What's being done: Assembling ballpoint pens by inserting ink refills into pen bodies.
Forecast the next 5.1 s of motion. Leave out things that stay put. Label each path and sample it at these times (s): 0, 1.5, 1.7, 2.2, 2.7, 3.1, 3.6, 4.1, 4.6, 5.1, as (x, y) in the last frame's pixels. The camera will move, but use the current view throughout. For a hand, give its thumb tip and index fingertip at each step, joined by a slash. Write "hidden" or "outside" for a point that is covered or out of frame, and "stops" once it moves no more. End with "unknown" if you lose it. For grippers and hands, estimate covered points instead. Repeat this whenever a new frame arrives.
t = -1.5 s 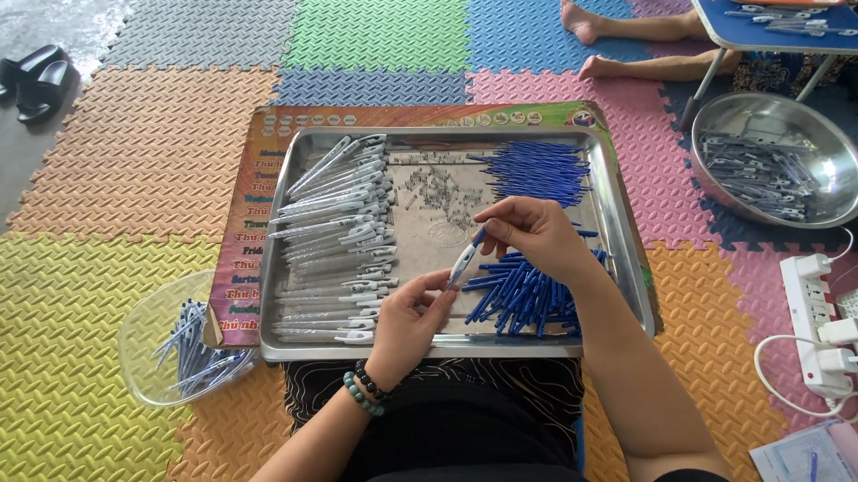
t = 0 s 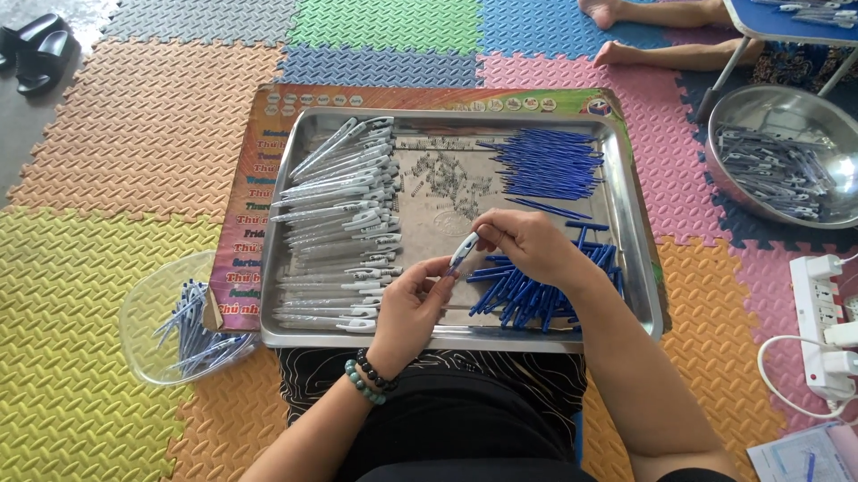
white pen body: (459, 258) (465, 265) (464, 265) (266, 225) hidden hidden hidden hidden hidden hidden
left hand: (449, 284)/(450, 265) (453, 285)/(456, 267) (454, 286)/(457, 266) (268, 252)/(263, 233) (163, 255)/(140, 231) (315, 225)/(327, 213) (458, 293)/(455, 263) (457, 294)/(456, 264) (452, 287)/(450, 259) (457, 292)/(457, 263)
right hand: (484, 223)/(469, 234) (481, 217)/(505, 264) (481, 218)/(502, 265) (457, 269)/(461, 262) (466, 271)/(464, 265) (474, 239)/(466, 233) (495, 215)/(495, 203) (478, 232)/(479, 220) (559, 190)/(556, 189) (539, 201)/(543, 202)

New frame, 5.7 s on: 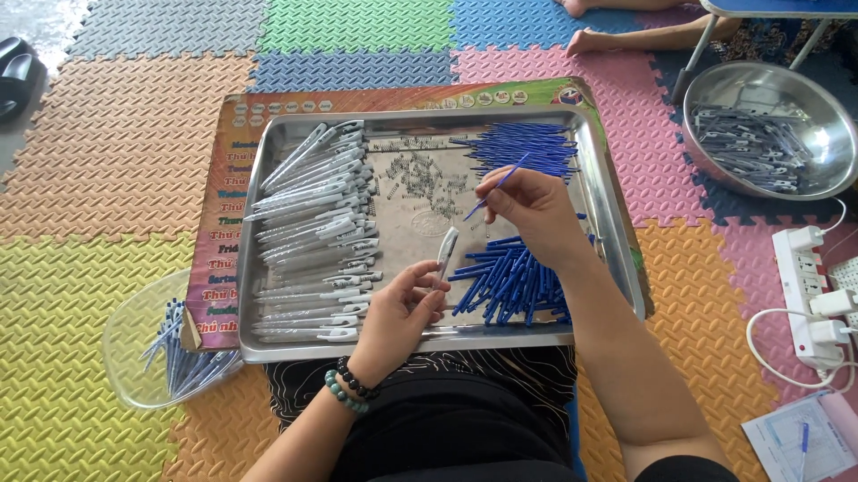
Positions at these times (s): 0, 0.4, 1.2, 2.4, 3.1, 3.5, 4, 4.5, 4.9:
white pen body: (444, 260) (447, 260) (440, 258) (447, 259) (445, 260) (447, 256) (446, 259) (447, 259) (395, 240)
blue pen plunger tube: (566, 220) (566, 220) (566, 220) (469, 212) (465, 222) (461, 225) hidden hidden hidden
left hand: (440, 294)/(439, 264) (441, 296)/(441, 264) (439, 293)/(436, 261) (440, 293)/(440, 265) (435, 291)/(438, 266) (436, 290)/(439, 265) (437, 293)/(439, 267) (438, 293)/(439, 268) (388, 281)/(385, 248)
right hand: (487, 194)/(480, 185) (488, 192)/(480, 176) (555, 195)/(553, 187) (472, 217)/(475, 192) (472, 218)/(468, 201) (470, 221)/(463, 216) (468, 226)/(462, 225) (471, 228)/(460, 225) (491, 211)/(489, 209)

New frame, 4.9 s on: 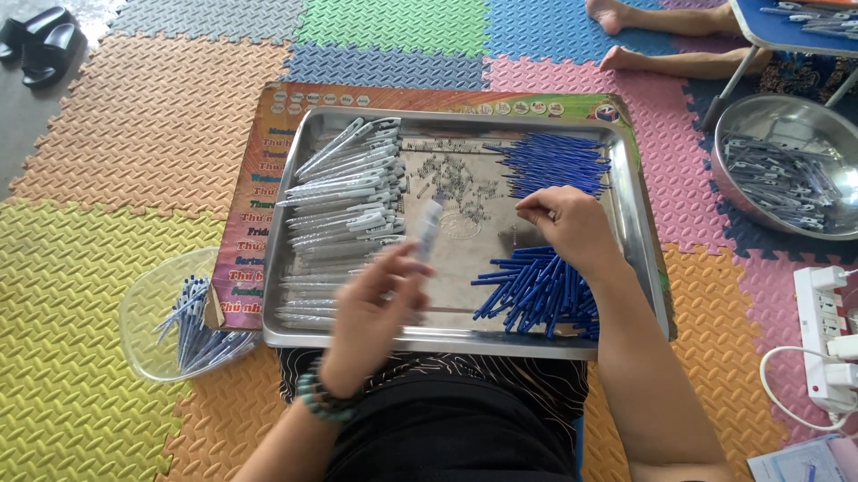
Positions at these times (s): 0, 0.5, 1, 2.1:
white pen body: (426, 234) (140, 242) hidden hidden
small metal spring: hidden hidden (509, 217) (477, 224)
left hand: (416, 275)/(416, 241) (126, 272)/(121, 255) (274, 218)/(276, 203) (460, 287)/(464, 255)
right hand: (522, 213)/(520, 211) (516, 228)/(515, 223) (513, 215)/(508, 212) (488, 231)/(494, 219)

